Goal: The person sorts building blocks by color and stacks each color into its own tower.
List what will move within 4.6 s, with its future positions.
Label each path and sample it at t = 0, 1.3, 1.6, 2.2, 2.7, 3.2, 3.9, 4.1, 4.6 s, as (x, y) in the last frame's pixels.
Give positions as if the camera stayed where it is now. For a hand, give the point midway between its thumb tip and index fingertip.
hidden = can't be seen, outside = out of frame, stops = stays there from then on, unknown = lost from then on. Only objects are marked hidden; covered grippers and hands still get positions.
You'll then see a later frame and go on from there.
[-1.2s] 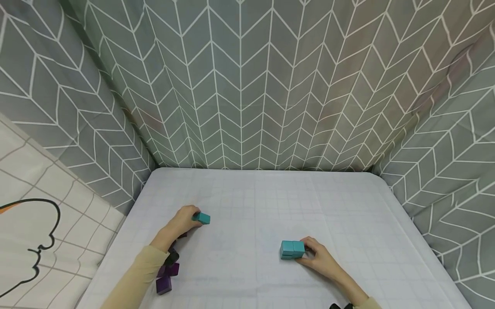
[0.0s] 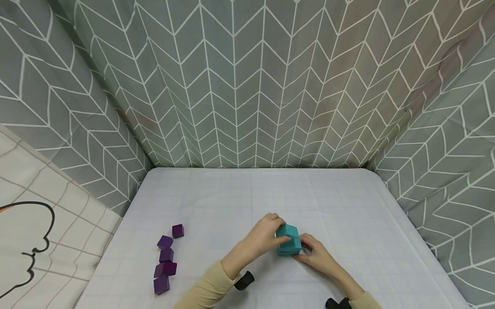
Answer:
teal triangular block: (287, 232) (292, 240) stops
left hand: (287, 235) (292, 243) (292, 245) (289, 242) (251, 209) (178, 217) (174, 235) (174, 236) (179, 227)
right hand: (291, 252) (292, 251) (292, 251) (308, 250) (304, 198) (205, 207) (175, 234) (176, 234) (180, 227)

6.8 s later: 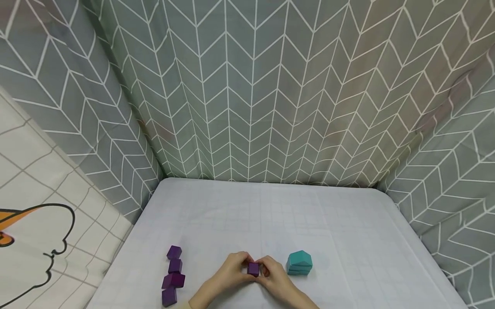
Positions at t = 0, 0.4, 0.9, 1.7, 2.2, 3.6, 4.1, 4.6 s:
left hand: (254, 275) (255, 277) (255, 277) (248, 258) (220, 226) (173, 255) stops

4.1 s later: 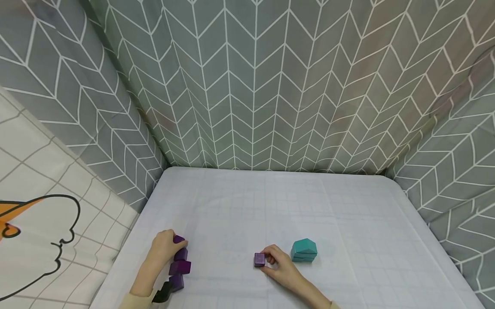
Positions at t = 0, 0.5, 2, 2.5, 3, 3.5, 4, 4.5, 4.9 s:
purple cube: (179, 240) (179, 240) (197, 214) (229, 241) (247, 258) stops
left hand: (177, 247) (177, 247) (198, 218) (232, 246) (251, 264) stops

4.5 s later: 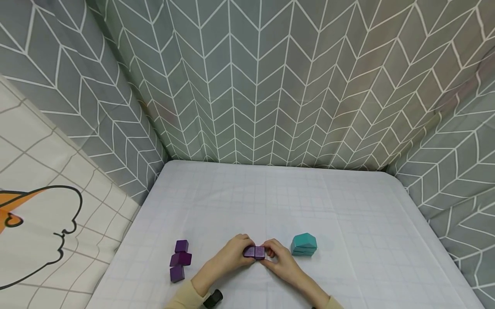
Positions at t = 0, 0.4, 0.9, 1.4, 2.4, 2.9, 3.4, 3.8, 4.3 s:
purple cube: (182, 246) (182, 246) (182, 246) (182, 246) (182, 246) (181, 246) (181, 246) (182, 244) (187, 231)
left hand: (253, 258) (253, 258) (253, 258) (251, 256) (183, 239) (180, 250) (178, 251) (179, 250) (185, 237)

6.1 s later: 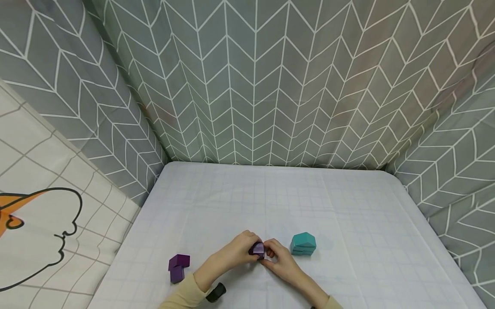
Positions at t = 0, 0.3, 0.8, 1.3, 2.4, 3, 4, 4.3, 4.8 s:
left hand: (259, 255) (260, 254) (260, 255) (259, 255) (239, 224) (190, 243) (173, 276) stops

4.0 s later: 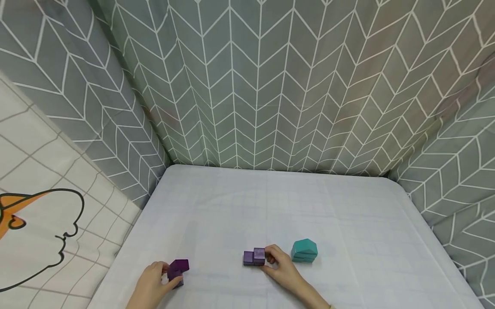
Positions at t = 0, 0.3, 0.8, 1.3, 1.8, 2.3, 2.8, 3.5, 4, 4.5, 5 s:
purple cube: (176, 279) (176, 279) (176, 274) (196, 238) (240, 246) (249, 255) stops
left hand: (172, 280) (175, 283) (174, 280) (194, 245) (239, 252) (249, 262) (248, 261) (239, 259) (203, 250) (185, 260) (178, 262)

